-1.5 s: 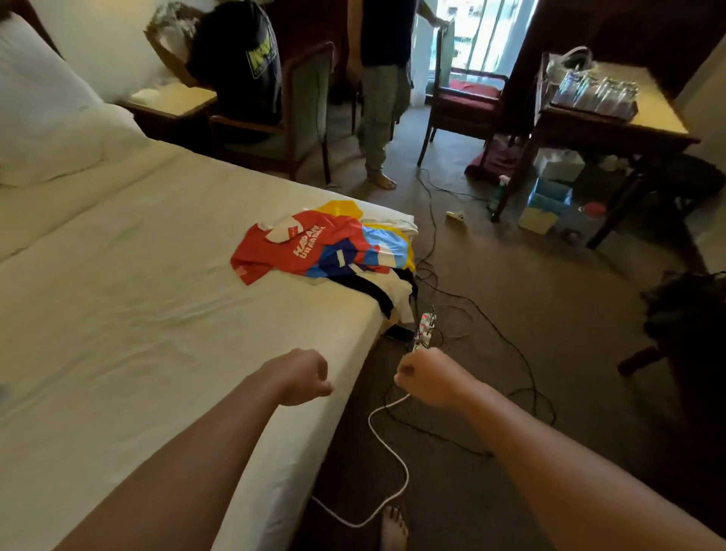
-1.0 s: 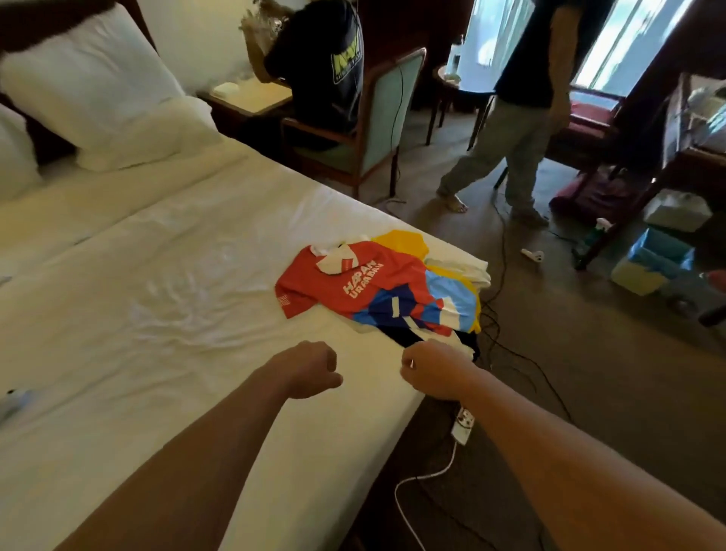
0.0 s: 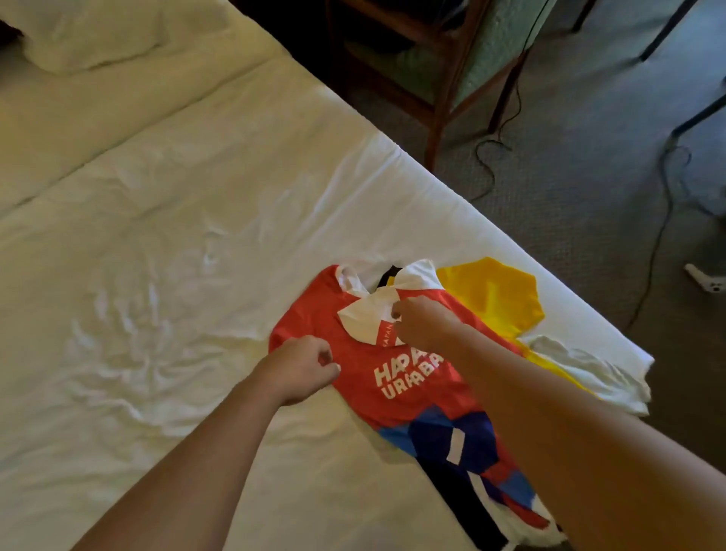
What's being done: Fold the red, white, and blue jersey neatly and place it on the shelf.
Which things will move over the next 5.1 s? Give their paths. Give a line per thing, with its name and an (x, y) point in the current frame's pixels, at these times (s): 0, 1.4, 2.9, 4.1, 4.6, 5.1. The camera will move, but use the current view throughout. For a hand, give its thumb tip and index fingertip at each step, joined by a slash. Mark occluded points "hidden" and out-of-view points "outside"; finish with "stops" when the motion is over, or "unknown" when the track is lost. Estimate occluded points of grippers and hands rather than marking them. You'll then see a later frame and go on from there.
red, white and blue jersey: (422, 392) outside hidden outside outside outside
left hand: (339, 367)/(330, 372) outside unknown

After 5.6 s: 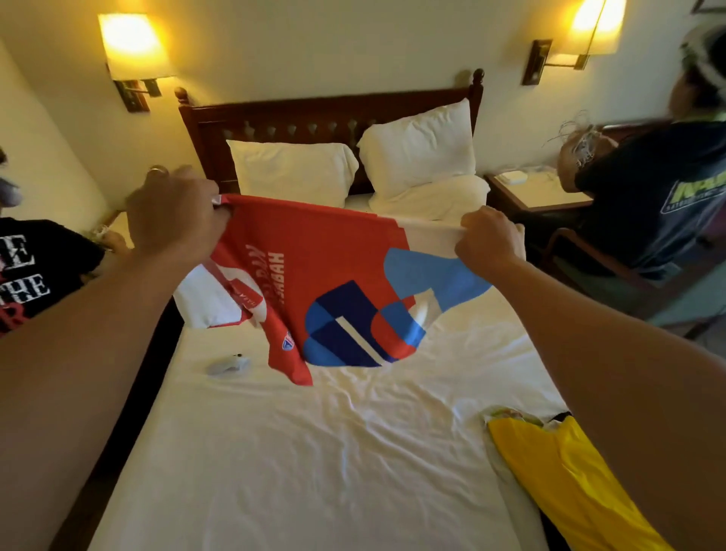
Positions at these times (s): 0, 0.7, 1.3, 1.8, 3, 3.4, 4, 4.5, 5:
red, white and blue jersey: (329, 278) (336, 499) (357, 509) (354, 504) (315, 527) (317, 531) (315, 537) stops
left hand: (221, 200)/(199, 192) outside outside outside outside outside outside outside outside
right hand: (471, 238)/(467, 237) outside outside outside outside outside outside outside outside

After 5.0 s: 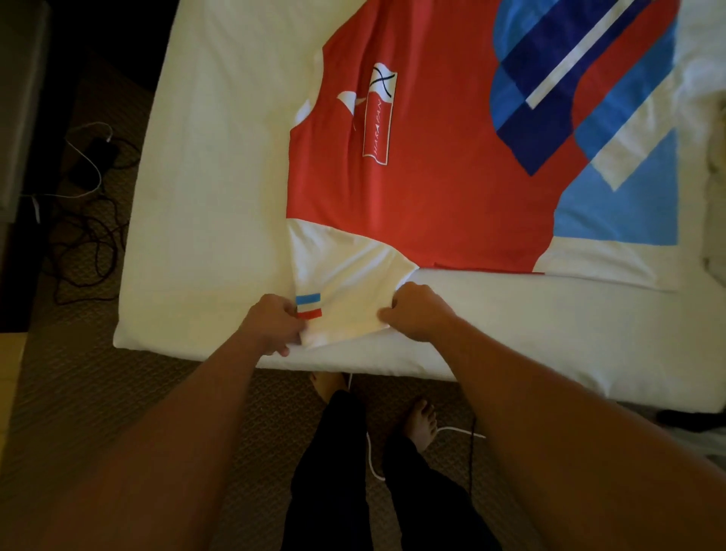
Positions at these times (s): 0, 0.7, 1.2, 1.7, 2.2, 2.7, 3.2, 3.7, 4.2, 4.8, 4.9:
red, white and blue jersey: (482, 136) (457, 98) (430, 62) (435, 58) (442, 106) (448, 129) (456, 105) (454, 107) (452, 128) stops
left hand: (304, 324)/(298, 330) (299, 122)/(293, 147) (263, 129)/(263, 133) (272, 142)/(267, 155) (310, 12)/(304, 16) outside outside outside/(308, 4) (403, 106)/(385, 83) (480, 248)/(454, 211) (470, 259)/(443, 228)
right hand: (384, 311)/(402, 319) (343, 51)/(346, 65) (281, 22)/(279, 28) (294, 42)/(276, 32) outside/(383, 9) outside outside outside (446, 71)/(451, 55) (633, 270)/(651, 244) (616, 291)/(622, 260)

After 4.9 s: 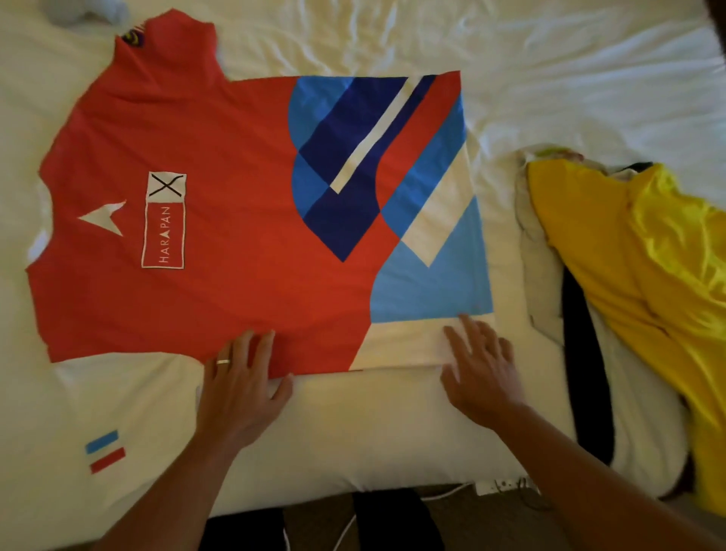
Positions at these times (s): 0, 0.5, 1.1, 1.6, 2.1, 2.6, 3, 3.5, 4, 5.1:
red, white and blue jersey: (270, 222) (273, 222) (265, 202) (263, 191) (261, 185) (265, 180) (265, 180) (253, 186) (245, 183) (173, 176)
left hand: (286, 377)/(264, 340) (215, 393)/(231, 377) (211, 258)/(231, 255) (216, 216)/(230, 213) (213, 201)/(223, 199) (336, 251)/(316, 213) (334, 254)/(313, 215) (203, 311)/(196, 311) (73, 133)/(66, 114) (45, 261)/(46, 280)
right hand: (449, 373)/(452, 336) (467, 354)/(456, 347) (462, 246)/(448, 248) (455, 200)/(447, 202) (455, 192)/(447, 188) (372, 233)/(382, 203) (417, 229)/(435, 200) (261, 240)/(276, 209) (262, 239)/(277, 214) (114, 197)/(123, 171)

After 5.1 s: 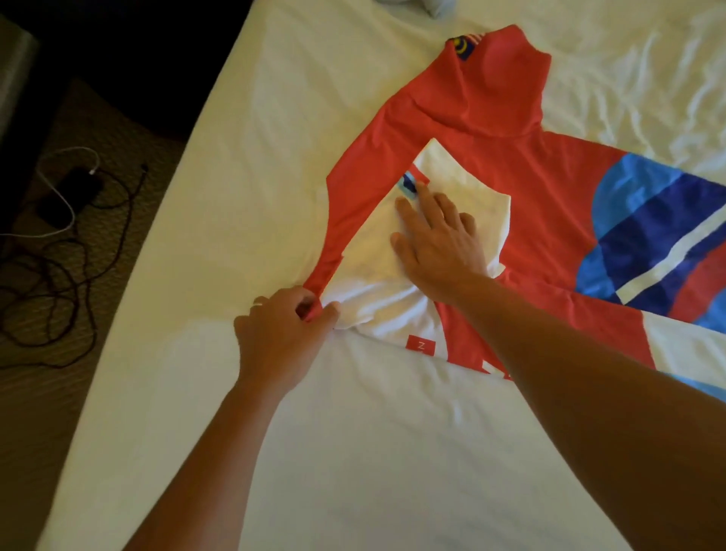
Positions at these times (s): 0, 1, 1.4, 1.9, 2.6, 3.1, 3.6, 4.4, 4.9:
red, white and blue jersey: (516, 256) (522, 258) (520, 269) (544, 263) (547, 272) (541, 263) stops
left hand: (331, 298)/(317, 314) (373, 297)/(348, 245) (374, 295)/(347, 244) (351, 310)/(348, 263) (339, 326)/(336, 316) (400, 338)/(386, 305) (399, 353)/(435, 310) (374, 510)/(432, 451) (494, 533)/(450, 482)
right hand: (397, 232)/(403, 199) (432, 195)/(424, 154) (447, 173)/(440, 163) (497, 323)/(497, 318) (496, 372)/(499, 365) (476, 340)/(490, 295) (695, 429)/(682, 388) outside/(695, 533) outside

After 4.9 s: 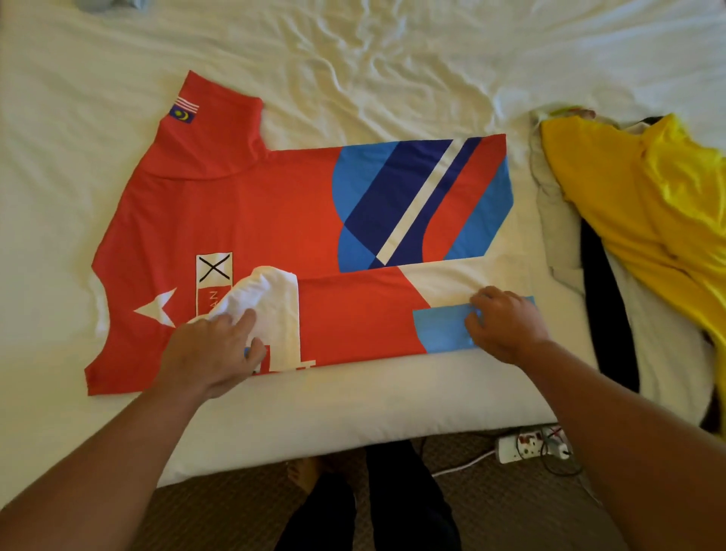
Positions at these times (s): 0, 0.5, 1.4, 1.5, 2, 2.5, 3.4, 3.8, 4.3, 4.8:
red, white and blue jersey: (306, 261) (312, 256) (320, 279) (317, 284) (318, 291) (311, 290) (315, 289) (245, 292) (271, 298) (272, 303)
left hand: (260, 336)/(245, 327) (288, 186)/(292, 158) (292, 247)/(285, 248) (294, 266)/(285, 265) (306, 300)/(289, 307) (387, 271)/(372, 234) (190, 289)/(180, 279) (124, 270)/(154, 289) (173, 348)/(179, 349) (118, 330)/(118, 342)
right hand: (472, 312)/(476, 309) (470, 168)/(460, 161) (510, 259)/(502, 250) (515, 277)/(508, 268) (525, 291)/(516, 282) (436, 249)/(442, 222) (290, 213)/(308, 202) (204, 270)/(201, 267) (246, 334)/(264, 341) (197, 359)/(208, 367)

